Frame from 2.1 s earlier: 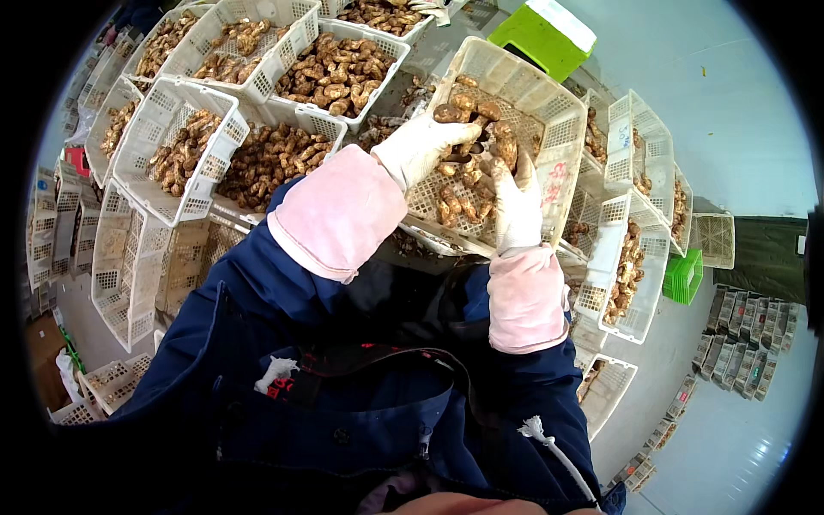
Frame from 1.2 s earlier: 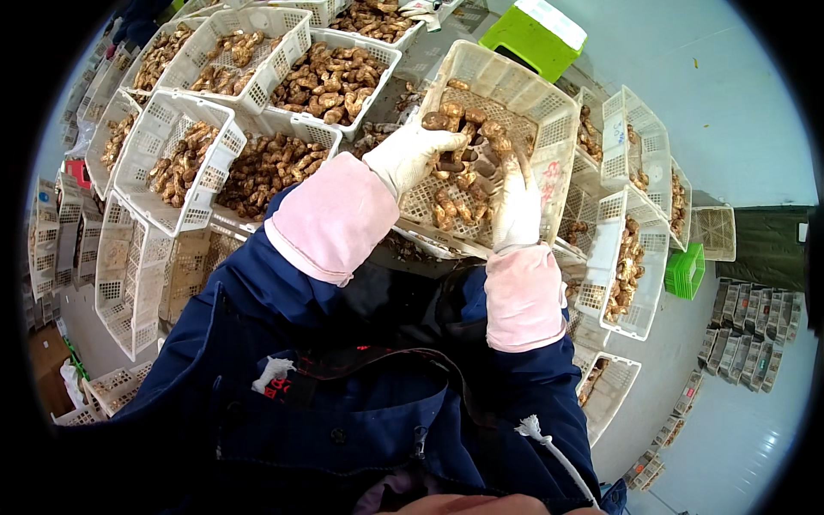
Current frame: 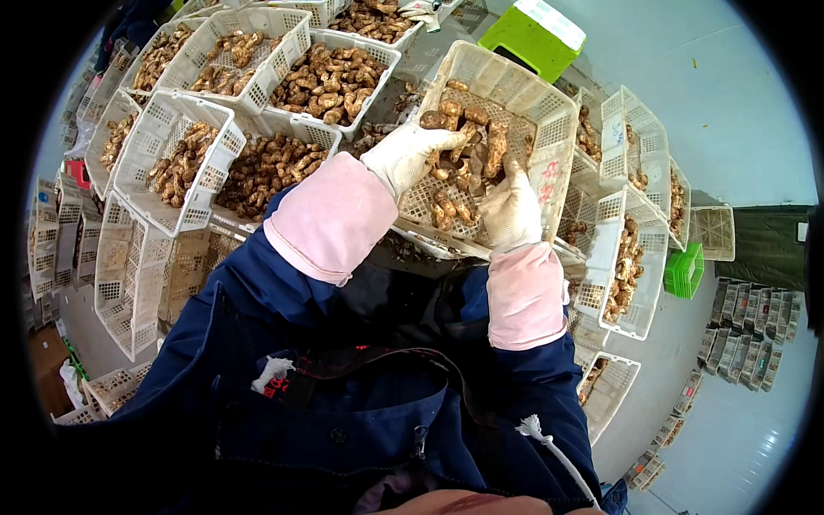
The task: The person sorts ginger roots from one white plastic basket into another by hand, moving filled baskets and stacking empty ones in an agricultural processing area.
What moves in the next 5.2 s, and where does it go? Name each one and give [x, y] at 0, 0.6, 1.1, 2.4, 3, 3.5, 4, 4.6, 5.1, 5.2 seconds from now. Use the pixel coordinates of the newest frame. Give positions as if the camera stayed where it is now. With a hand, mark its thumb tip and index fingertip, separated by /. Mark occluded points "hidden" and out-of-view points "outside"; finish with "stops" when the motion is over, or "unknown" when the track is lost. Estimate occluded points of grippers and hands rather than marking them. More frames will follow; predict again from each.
bunch of brown ginger roots: [448, 120] [449, 121] [452, 122] [440, 101] [432, 96] [410, 85] [413, 84] [423, 83] [443, 111] [441, 108]
ginger root with a dark round end: hidden hidden hidden hidden hidden hidden [459, 195] [468, 171] [496, 139] [494, 141]
left hand: [464, 137]/[474, 128] [465, 137]/[475, 126] [467, 137]/[474, 130] [458, 121]/[464, 115] [449, 112]/[458, 106] [424, 96]/[436, 91] [428, 99]/[440, 95] [437, 91]/[443, 90] [459, 124]/[468, 119] [456, 121]/[466, 116]
right hand: [514, 158]/[501, 145] [477, 168]/[495, 143] [485, 158]/[497, 141] [552, 159]/[546, 151] [518, 151]/[504, 146] [452, 195]/[466, 175] [440, 211]/[444, 204] [462, 174]/[473, 168] [512, 152]/[526, 141] [500, 156]/[516, 142]

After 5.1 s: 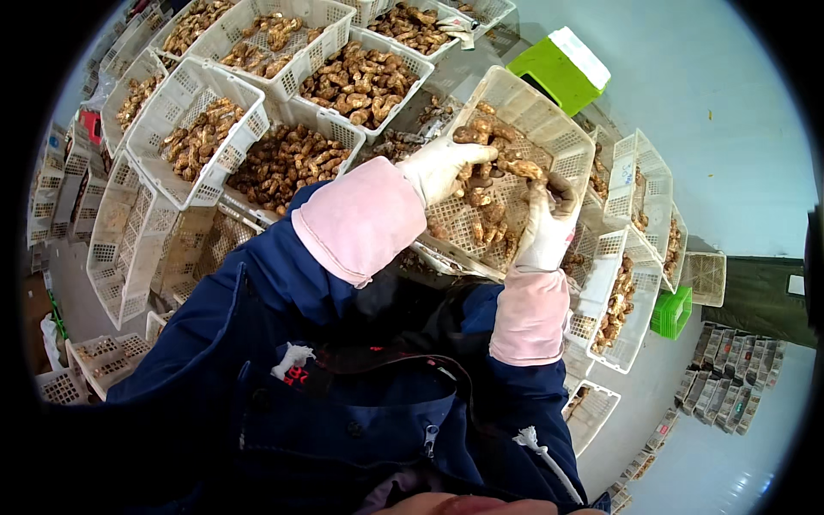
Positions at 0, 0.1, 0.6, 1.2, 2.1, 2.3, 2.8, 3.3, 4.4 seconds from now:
bunch of brown ginger roots: [482, 135] [479, 132] [490, 137] [518, 157] [505, 177] [520, 185] [582, 230] [575, 432] hidden
ginger root with a dark round end: [523, 169] [520, 170] [545, 169] [537, 178] hidden hidden hidden hidden hidden
left hand: [495, 151]/[502, 146] [493, 148]/[500, 143] [504, 154]/[510, 150] [521, 155]/[530, 161] [507, 157]/[519, 152] [516, 153]/[534, 157] [508, 126]/[525, 133] [493, 123]/[505, 131] [467, 117]/[476, 120]
right hand: [536, 183]/[549, 175] [524, 185]/[540, 174] [534, 186]/[525, 179] [500, 178]/[524, 156] [480, 177]/[500, 166] [513, 188]/[516, 174] [593, 244]/[579, 228] [585, 430]/[584, 425] [555, 240]/[562, 223]

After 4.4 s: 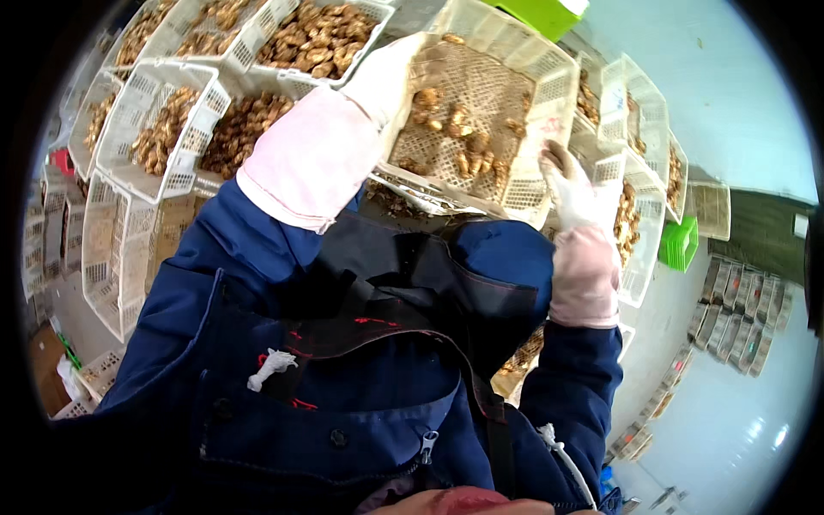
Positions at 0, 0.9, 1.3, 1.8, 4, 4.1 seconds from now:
thick dark ginger root: [426, 99] [484, 87] [483, 86] [496, 95] [494, 86] [488, 84]
left hand: [423, 39]/[436, 42] [479, 103]/[486, 70] [478, 80]/[480, 99] [470, 58]/[461, 81] [499, 96]/[494, 72] [498, 90]/[492, 71]
right hand: [545, 162]/[552, 144] [525, 90]/[505, 82] [502, 89]/[492, 80] [497, 89]/[495, 82] [476, 111]/[495, 90] [476, 110]/[492, 90]

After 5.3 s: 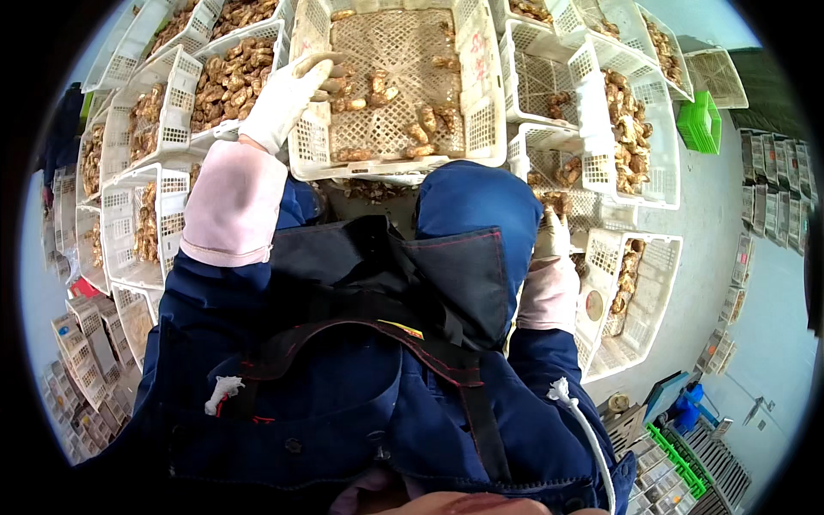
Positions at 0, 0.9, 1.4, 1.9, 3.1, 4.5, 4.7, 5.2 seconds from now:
plump tan ginger root: hidden [574, 166] [323, 72] [302, 81] [323, 108] [256, 108] [274, 109] [270, 108]
small knobby ginger root: hidden hidden hidden [446, 121] [360, 45] hidden hidden hidden
left hand: [329, 61]/[339, 59] [316, 48]/[340, 42] [305, 46]/[320, 40] [291, 49]/[300, 39] [325, 62]/[352, 58] [222, 78]/[242, 57] [247, 66]/[268, 50] [257, 62]/[262, 39]
right hand: [549, 206]/[554, 196] [584, 159]/[582, 150] [415, 74]/[419, 54] [443, 116]/[448, 111] [366, 46]/[380, 7] [366, 83]/[369, 60] [370, 95]/[374, 77] [362, 32]/[352, 44]

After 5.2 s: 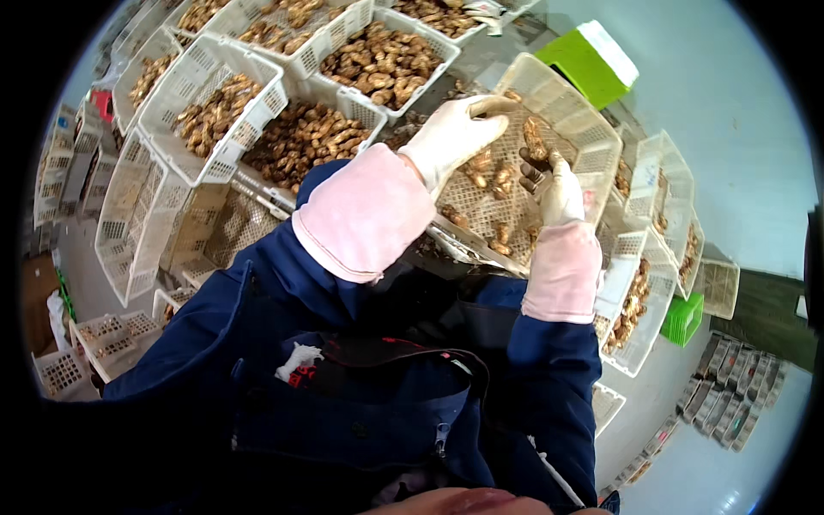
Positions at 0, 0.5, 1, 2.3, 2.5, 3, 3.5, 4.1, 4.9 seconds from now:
plump tan ginger root: [478, 160] [497, 200] [499, 204] [491, 181] [490, 182] [493, 178] [492, 176] [486, 173] [478, 167]
elongated tan ginger root: [534, 139] [545, 165] [550, 160] [524, 171] [518, 174] [526, 170] [532, 161] [516, 162] [493, 389]
left hand: [506, 123]/[515, 104] [534, 172]/[534, 176] [537, 172]/[541, 183] [524, 152]/[528, 142] [524, 157]/[524, 145] [523, 149]/[521, 135] [519, 134]/[524, 134] [517, 142]/[518, 134] [513, 142]/[516, 140]
right hand: [551, 153]/[532, 150] [569, 178]/[553, 161] [552, 172]/[538, 160] [523, 184]/[523, 170] [515, 181]/[524, 163] [520, 177]/[533, 158] [542, 177]/[520, 176] [526, 172]/[509, 165] [497, 391]/[490, 385]

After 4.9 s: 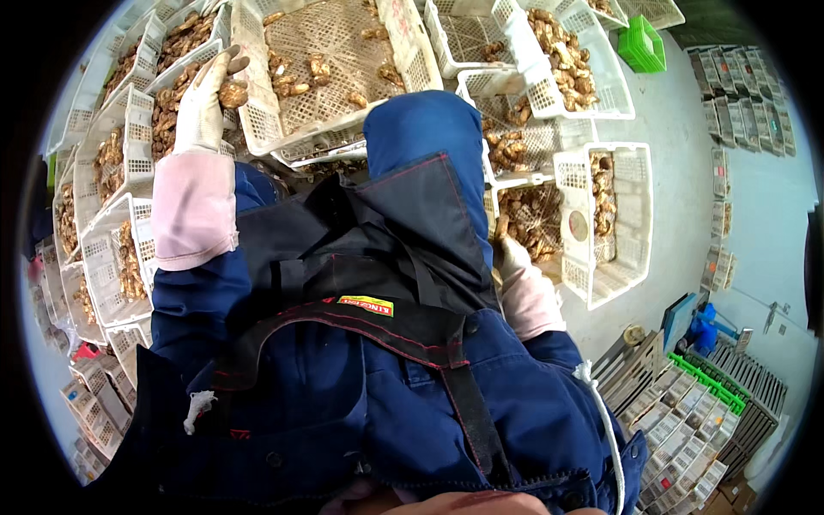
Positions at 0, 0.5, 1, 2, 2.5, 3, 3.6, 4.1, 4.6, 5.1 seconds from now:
plump tan ginger root: [232, 94] [233, 105] [232, 115] [179, 71] [192, 73] [190, 72] [195, 68] [199, 68] [200, 70] [247, 77]
long mottled ginger root: hidden [515, 206] [551, 138] [179, 44] [191, 49] [188, 48] [193, 45] [198, 45] [199, 46] [258, 59]
short brown ginger root: [318, 68] [318, 68] [318, 68] [290, 66] [275, 66] [205, 52] [186, 71] stops
small brown ginger root: [373, 33] [373, 33] [373, 33] [373, 33] [373, 33] hidden hidden [379, 42] [384, 42] [270, 5]
left hand: [222, 58]/[239, 49] [225, 70]/[239, 64] [220, 78]/[234, 68] [156, 60]/[164, 46] [167, 61]/[178, 48] [166, 56]/[174, 52] [168, 59]/[180, 47] [173, 55]/[186, 43] [174, 56]/[186, 45] [239, 40]/[251, 32]
right hand: [506, 227]/[497, 227] [511, 215]/[515, 206] [545, 152]/[555, 142] [295, 68]/[289, 56] [306, 73]/[307, 62] [282, 31]/[277, 33] [383, 45]/[385, 35] [380, 42]/[383, 32] [382, 47]/[393, 38] [280, 0]/outside

